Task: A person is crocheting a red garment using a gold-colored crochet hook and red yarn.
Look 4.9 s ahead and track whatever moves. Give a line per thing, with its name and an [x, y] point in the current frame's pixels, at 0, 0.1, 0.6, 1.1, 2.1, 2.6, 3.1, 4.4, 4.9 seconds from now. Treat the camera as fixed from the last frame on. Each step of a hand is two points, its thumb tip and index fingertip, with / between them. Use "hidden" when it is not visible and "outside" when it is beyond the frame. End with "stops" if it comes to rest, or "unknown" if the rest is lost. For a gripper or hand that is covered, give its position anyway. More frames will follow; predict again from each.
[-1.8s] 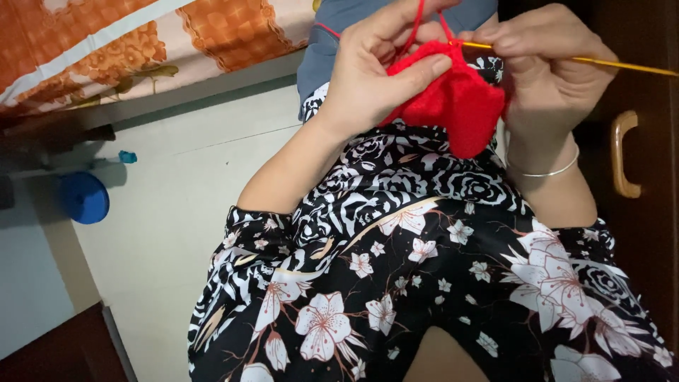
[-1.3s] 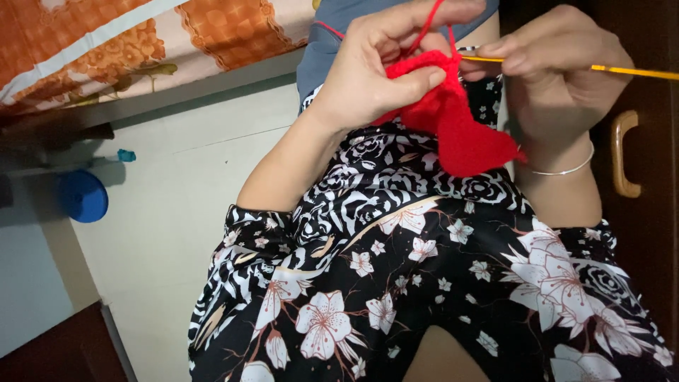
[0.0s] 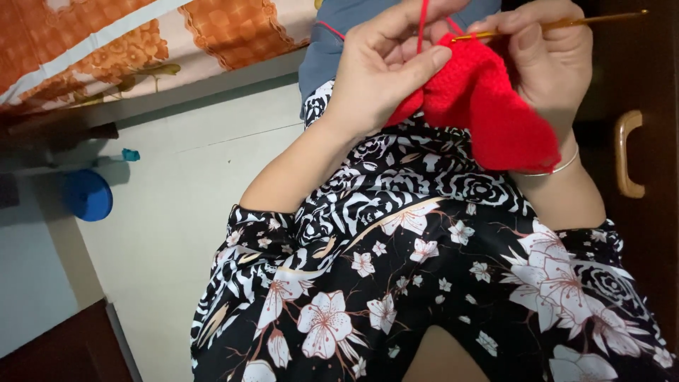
gold crochet hook: [550, 25] [554, 26] [556, 22] [564, 9] [544, 42] [554, 42] [557, 49] [545, 94] [564, 50]
red crocheted piece with yarn: [477, 98] [475, 98] [456, 77] [428, 25] [441, 73] [440, 71] [441, 70] [454, 72] [456, 67]
left hand: [449, 55]/[453, 6] [448, 55]/[453, 6] [416, 21]/outside [425, 24]/outside [435, 52]/outside [431, 49]/outside [434, 48]/outside [458, 50]/outside [450, 33]/outside
right hand: [525, 24]/[502, 28] [523, 26]/[503, 31] [500, 17]/[485, 11] [509, 18]/[475, 5] [505, 37]/[484, 24] [506, 40]/[484, 44] [512, 44]/[491, 45] [509, 79]/[490, 56] [529, 46]/[511, 36]

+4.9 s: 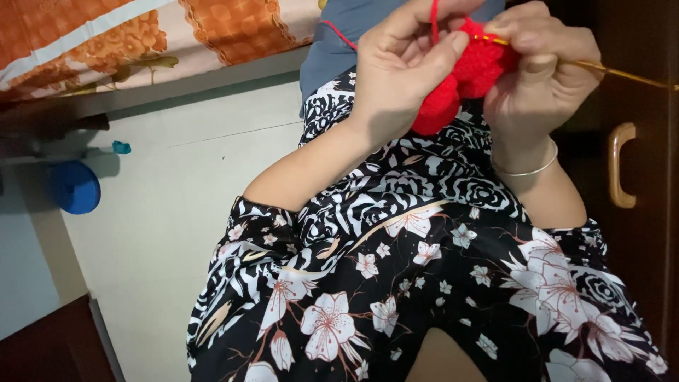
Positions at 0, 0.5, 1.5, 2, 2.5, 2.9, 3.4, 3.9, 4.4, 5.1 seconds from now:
gold crochet hook: [575, 63] [570, 65] [554, 19] [542, 25] [578, 64] [583, 63] [572, 27] [569, 29] [576, 31] [569, 27]
red crocheted piece with yarn: [467, 74] [470, 71] [468, 85] [466, 91] [463, 91] [448, 103] [456, 86] [472, 88] [469, 91] [470, 94]
left hand: [460, 40]/[464, 6] [465, 45]/[472, 6] [467, 57]/[483, 21] [461, 35]/[454, 22] [465, 48]/[456, 27] [463, 61]/[463, 44] [470, 35]/[465, 35] [474, 50]/[459, 31] [458, 47]/[458, 21] [460, 51]/[458, 21]
right hand: [542, 57]/[522, 46] [523, 48]/[510, 31] [526, 8]/[503, 14] [524, 21]/[489, 14] [522, 47]/[509, 34] [538, 50]/[520, 60] [541, 30]/[518, 27] [539, 25]/[515, 18] [541, 26]/[529, 22] [548, 31]/[527, 20]

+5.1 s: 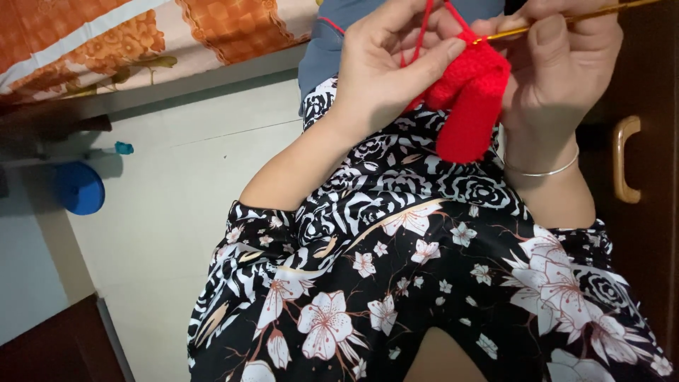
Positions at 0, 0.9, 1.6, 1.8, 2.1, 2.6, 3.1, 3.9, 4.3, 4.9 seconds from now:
gold crochet hook: [571, 19] [578, 44] [527, 107] [520, 92] [558, 99] [602, 75] [591, 34] [603, 45] [605, 31] [592, 3]
red crocheted piece with yarn: [469, 90] [466, 86] [469, 76] [470, 76] [472, 82] [463, 94] [471, 88] [488, 77] [482, 82] [484, 77]
left hand: [458, 45]/[456, 15] [453, 40]/[448, 8] [465, 32]/outside [480, 39]/outside [479, 44]/outside [472, 37]/outside [477, 26]/outside [491, 31]/[482, 22] [488, 37]/[517, 1] [490, 28]/[482, 8]
right hand: [548, 23]/[527, 13] [524, 21]/[522, 28] [491, 40]/[487, 38] [487, 30]/[510, 29] [517, 78]/[517, 66] [565, 56]/[559, 48] [554, 28]/[545, 12] [571, 25]/[569, 13] [562, 2]/outside outside

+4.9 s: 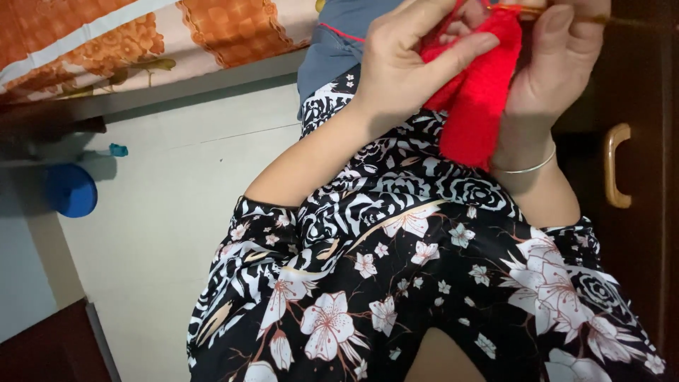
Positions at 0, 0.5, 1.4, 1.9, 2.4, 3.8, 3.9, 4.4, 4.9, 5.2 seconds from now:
gold crochet hook: [581, 17] [588, 56] [565, 16] [567, 21] [557, 14] [571, 44] [571, 48] [569, 67] [566, 24] [568, 31]
red crocheted piece with yarn: [480, 85] [469, 88] [442, 95] [468, 86] [465, 94] [452, 106] [452, 106] [454, 104] [460, 106] [459, 107]
left hand: [486, 38]/[478, 20] [479, 42]/[473, 25] [475, 36]/[469, 27] [475, 45]/[462, 10] [465, 53]/[460, 15] [453, 49]/[467, 7] [453, 48]/[467, 9] [452, 48]/[464, 13] [459, 53]/[460, 6] [455, 53]/[458, 8]
right hand: [561, 11]/outside [549, 42]/[547, 30] [543, 23]/[547, 6] [533, 23]/[510, 3] [530, 11]/[519, 10] [531, 23]/[530, 29] [530, 25]/[527, 30] [505, 35]/[502, 41] [541, 27]/[534, 16] [542, 30]/[532, 21]

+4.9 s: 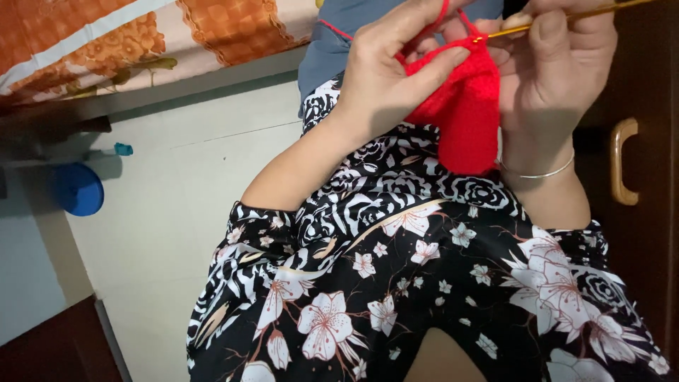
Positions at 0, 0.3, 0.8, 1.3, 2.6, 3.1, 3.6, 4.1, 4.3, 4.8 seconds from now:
gold crochet hook: [573, 16] [575, 23] [576, 16] [576, 21] [577, 25] [574, 21] [574, 27] [572, 46] [573, 50] [545, 76]
red crocheted piece with yarn: [463, 102] [462, 103] [465, 103] [461, 101] [469, 98] [461, 103] [463, 97] [454, 96] [448, 93] [459, 95]
left hand: [462, 48]/outside [458, 47]/[460, 0] [462, 48]/outside [462, 49]/outside [465, 55]/[463, 1] [460, 52]/[459, 2] [457, 46]/outside [447, 39]/[463, 13] [442, 40]/[471, 11] [452, 38]/[458, 2]
right hand: [547, 19]/[540, 7] [547, 22]/[538, 13] [552, 19]/[543, 9] [551, 20]/[543, 12] [552, 21]/[540, 9] [552, 22]/[543, 15] [543, 21]/[537, 16] [509, 24]/[501, 34] [490, 24]/[485, 32] [484, 36]/[478, 35]

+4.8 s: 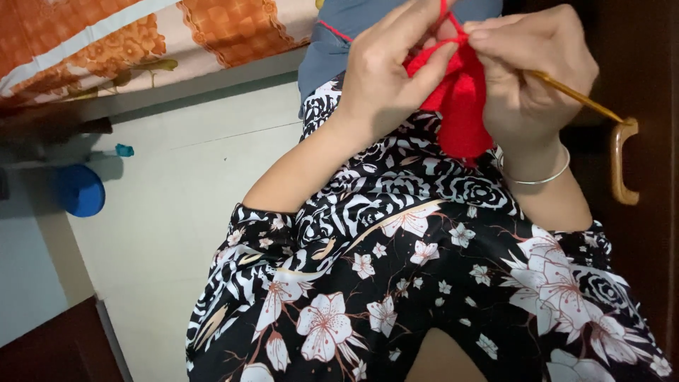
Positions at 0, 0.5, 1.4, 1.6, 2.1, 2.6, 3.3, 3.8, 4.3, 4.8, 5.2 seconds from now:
gold crochet hook: [543, 76] [559, 84] [585, 76] [590, 58] [574, 60] [575, 51] [577, 39] [583, 58] [582, 89] [581, 93] [556, 79]
red crocheted piece with yarn: [458, 95] [467, 86] [451, 101] [450, 101] [467, 89] [453, 92] [443, 95] [441, 102] [453, 105] [432, 112] [465, 104]
left hand: [451, 39]/[456, 3] [464, 43]/outside [464, 47]/[473, 2] [460, 48]/[472, 5] [461, 43]/outside [461, 25]/outside [462, 38]/[453, 37] [473, 48]/[468, 48] [473, 52]/outside [464, 55]/[462, 46] [490, 64]/outside
right hand: [483, 37]/[477, 36] [507, 31]/[506, 34] [548, 53]/[543, 52] [564, 34]/[548, 40] [523, 41]/[523, 26] outside [535, 29]/[534, 18] [546, 37]/[540, 36] [538, 60]/[534, 53] [534, 77]/[523, 71] [524, 59]/[530, 52]

